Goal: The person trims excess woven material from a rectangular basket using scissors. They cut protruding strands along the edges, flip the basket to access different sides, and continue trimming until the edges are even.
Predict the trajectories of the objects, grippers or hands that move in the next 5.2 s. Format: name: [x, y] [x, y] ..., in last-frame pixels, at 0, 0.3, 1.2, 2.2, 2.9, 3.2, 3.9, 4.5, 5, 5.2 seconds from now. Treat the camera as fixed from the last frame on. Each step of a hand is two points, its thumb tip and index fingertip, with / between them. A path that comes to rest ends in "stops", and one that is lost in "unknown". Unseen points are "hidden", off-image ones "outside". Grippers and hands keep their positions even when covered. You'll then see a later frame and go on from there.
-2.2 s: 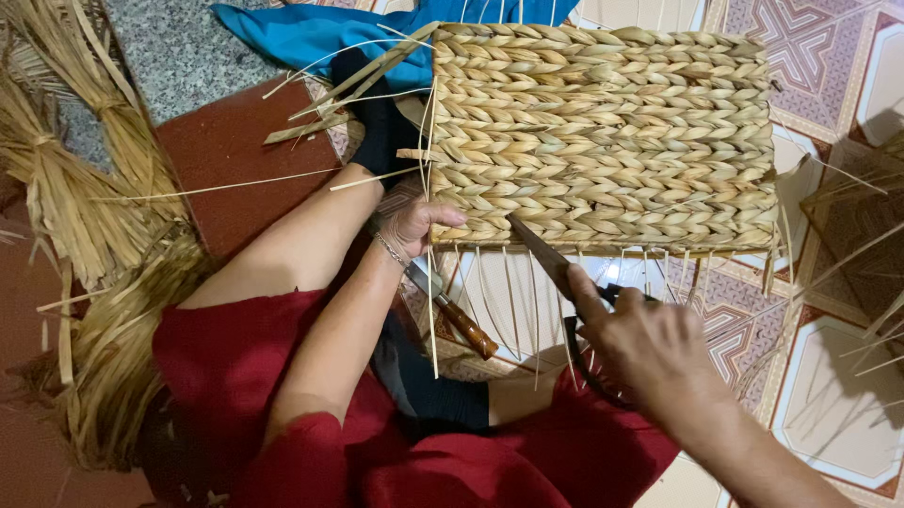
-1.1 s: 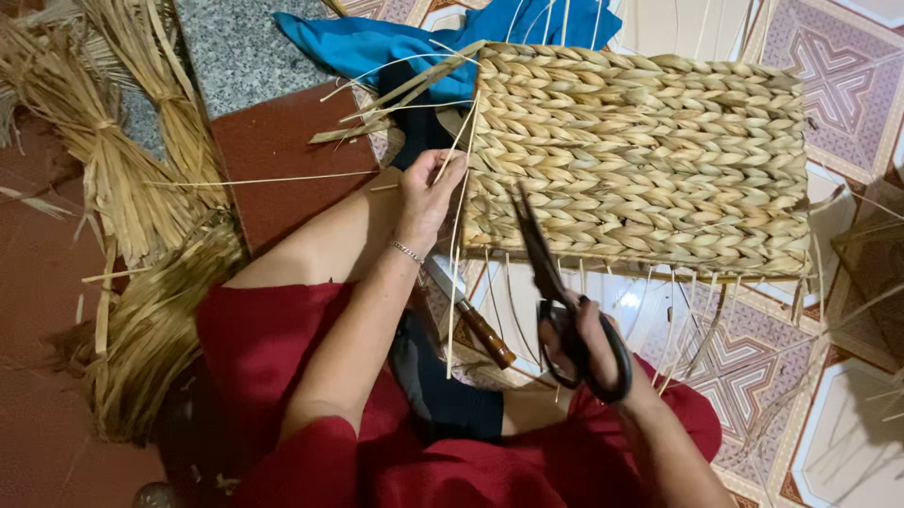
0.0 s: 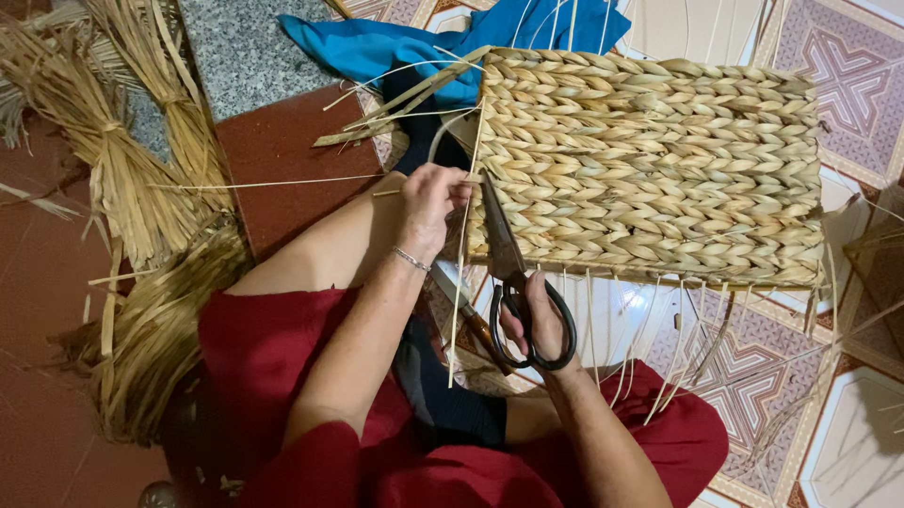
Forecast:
large black-handled scissors: [514, 279] [511, 302] [573, 265] [543, 252] [612, 259] [636, 262] [621, 264] [595, 249] [632, 253] [637, 253]
left hand: [458, 171]/[454, 176] [411, 162]/[400, 155] [481, 155]/[482, 153] [484, 160]/[492, 143] [482, 160]/[478, 146] [491, 147]/[491, 133] [531, 167]/[549, 158] [546, 143]/[541, 143] [545, 139]/[543, 143] [564, 153]/[558, 151]
right hand: [540, 274]/[517, 325] [555, 313]/[494, 305] [570, 302]/[591, 252] [538, 284]/[540, 233] [595, 295]/[632, 250] [622, 302]/[653, 258] [616, 309]/[638, 259] [593, 285]/[610, 237] [629, 286]/[649, 250] [632, 290]/[658, 246]

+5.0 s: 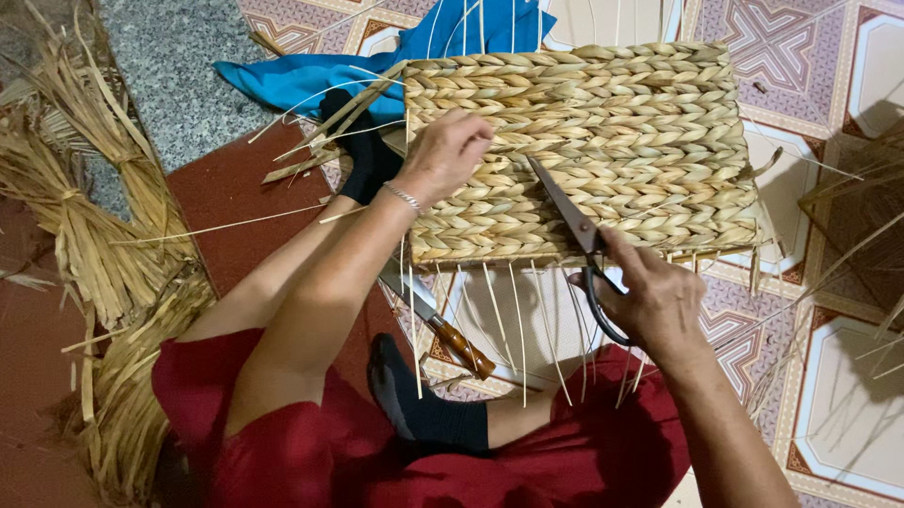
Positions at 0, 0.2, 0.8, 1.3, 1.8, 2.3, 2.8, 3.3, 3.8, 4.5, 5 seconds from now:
large black-handled scissors: [589, 237] [590, 236] [546, 222] [595, 244] [630, 246] [606, 229] [592, 222] [584, 224] [617, 217] [596, 184] [609, 197]
left hand: [486, 138]/[485, 143] [508, 148]/[503, 148] [493, 133]/[486, 134] [478, 114]/[479, 112] [534, 144]/[529, 149] [539, 133]/[537, 136] [541, 136]/[535, 135] [532, 126]/[521, 127] [513, 94]/[511, 93] [534, 95]/[528, 99] [512, 86]/[514, 93]
right hand: [592, 270]/[604, 232] [593, 274]/[607, 227] [549, 257]/[560, 208] [595, 280]/[613, 236] [625, 285]/[648, 245] [603, 265]/[623, 223] [594, 258]/[608, 210] [586, 264]/[600, 214] [612, 255]/[636, 222] [594, 214]/[611, 172] [603, 223]/[614, 190]

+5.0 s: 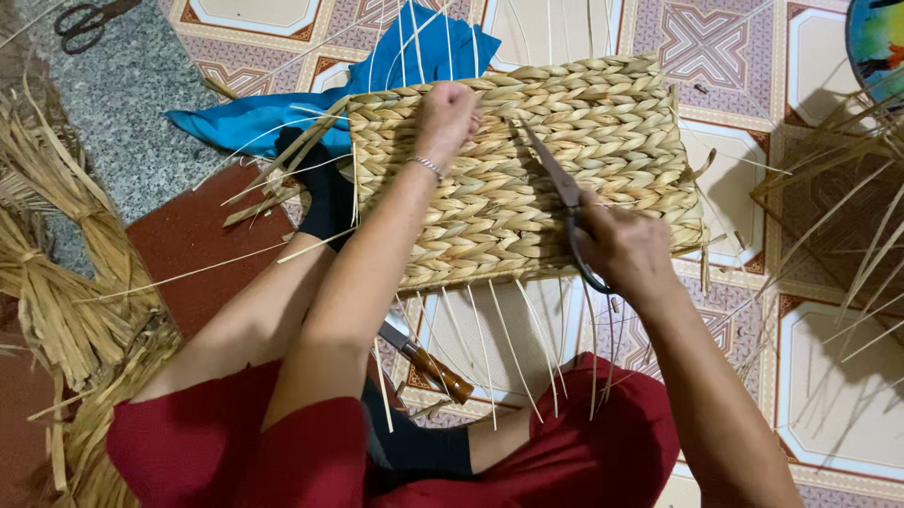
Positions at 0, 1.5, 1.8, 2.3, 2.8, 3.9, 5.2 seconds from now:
rectangular woven basket: [523, 174] [480, 158] [455, 184] [494, 207] stops
large black-handled scissors: [572, 196] [632, 341] [614, 392] [655, 420] [583, 467] [615, 473] [609, 436]
left hand: [471, 97]/[473, 103] [305, 153]/[288, 177] [261, 159]/[261, 155] [400, 263]/[404, 258] [532, 339]/[537, 326] [521, 341]/[520, 340] [518, 344]/[518, 341]
right hand: [569, 222]/[575, 189] [615, 356]/[622, 339] [606, 419]/[616, 387] [677, 475]/[654, 405] [597, 488]/[575, 444] [656, 489]/[586, 441] [653, 431]/[583, 433]

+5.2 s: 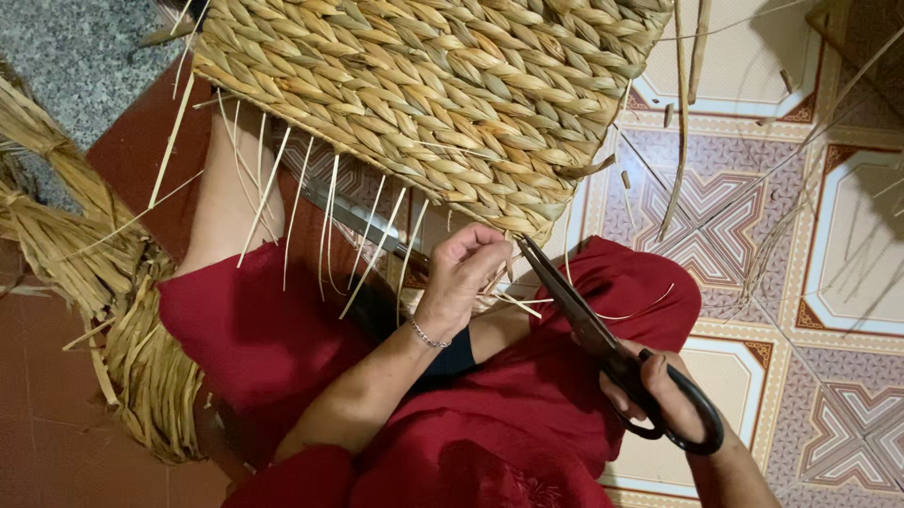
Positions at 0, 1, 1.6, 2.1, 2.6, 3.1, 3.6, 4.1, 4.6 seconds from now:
large black-handled scissors: [610, 353] [604, 325] [592, 323] [602, 341] [601, 264] [599, 244] [598, 242] [652, 243] [629, 275]
left hand: [507, 250]/[508, 245] [501, 253]/[499, 253] [501, 253]/[497, 256] [486, 262]/[484, 261] [427, 159]/[412, 128] [481, 134]/[469, 141] [473, 128]/[474, 139] [438, 151]/[439, 147] [504, 183]/[509, 179]
right hand: [660, 356]/[586, 342] [638, 320]/[573, 315] [618, 322]/[565, 312] [596, 351]/[584, 316] [581, 334]/[625, 252] [593, 305]/[619, 231] [601, 295]/[620, 219] [642, 296]/[674, 227] [629, 332]/[655, 262]

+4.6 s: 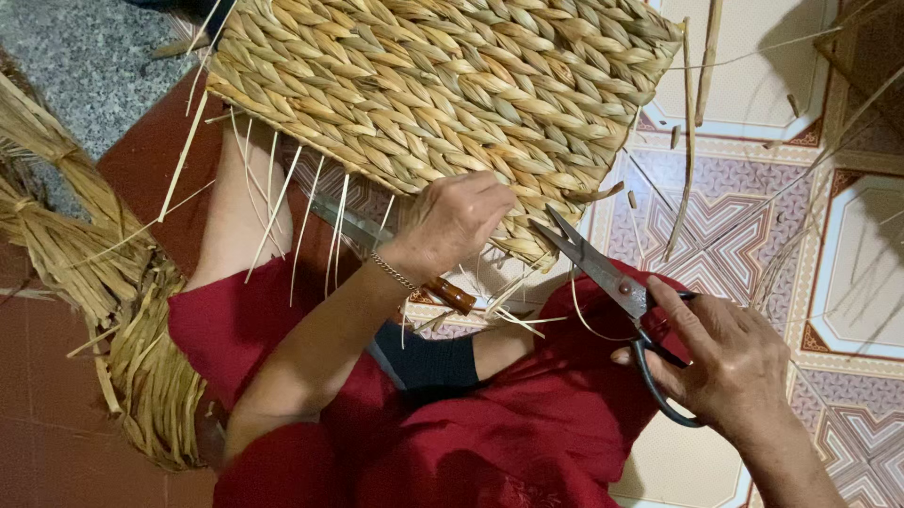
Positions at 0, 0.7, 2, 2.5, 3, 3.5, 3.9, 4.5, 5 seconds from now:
rectangular woven basket: [445, 96] [445, 96] [445, 96] [445, 96] [445, 96] [445, 96] [443, 73] [422, 72] [439, 59]
large black-handled scissors: [631, 296] [583, 265] [660, 304] [629, 272] [645, 282] [711, 319] [703, 255] [650, 260] [644, 271]
left hand: [509, 203]/[514, 199] [499, 189]/[493, 190] [585, 200]/[570, 204] [572, 197]/[568, 195] [521, 154]/[523, 163] [441, 285]/[442, 283] [479, 251]/[461, 259] [460, 235]/[445, 243] [449, 226]/[424, 243]
right hand: [631, 352]/[657, 284] [601, 306]/[603, 246] [666, 347]/[690, 295] [631, 308]/[652, 264] [632, 314]/[666, 269] [680, 349]/[730, 311] [679, 289]/[730, 249] [644, 312]/[667, 260] [641, 320]/[655, 268]

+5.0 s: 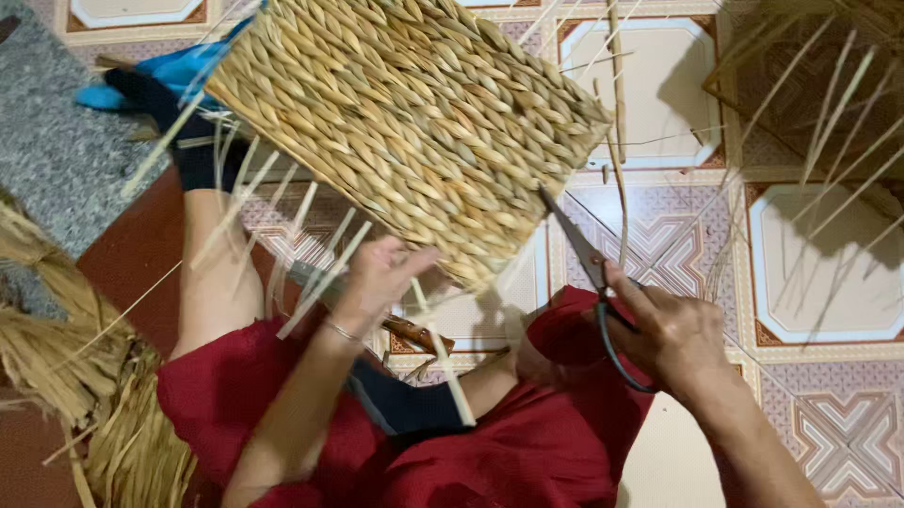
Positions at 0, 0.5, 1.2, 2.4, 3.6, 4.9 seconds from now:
rectangular woven basket: [410, 116] [390, 157] stops
large black-handled scissors: [597, 271] [565, 370] [536, 294] [515, 269] [725, 336] [667, 354]
left hand: [428, 256]/[407, 273] [323, 292]/[306, 281] [463, 201]/[460, 207] [460, 189]/[456, 204] [474, 395]/[483, 379] [509, 366]/[518, 343]
right hand: [604, 315]/[605, 266] [567, 408]/[559, 347] [594, 299]/[509, 294] [558, 254]/[502, 292] [708, 348]/[724, 336] [509, 290]/[531, 269]

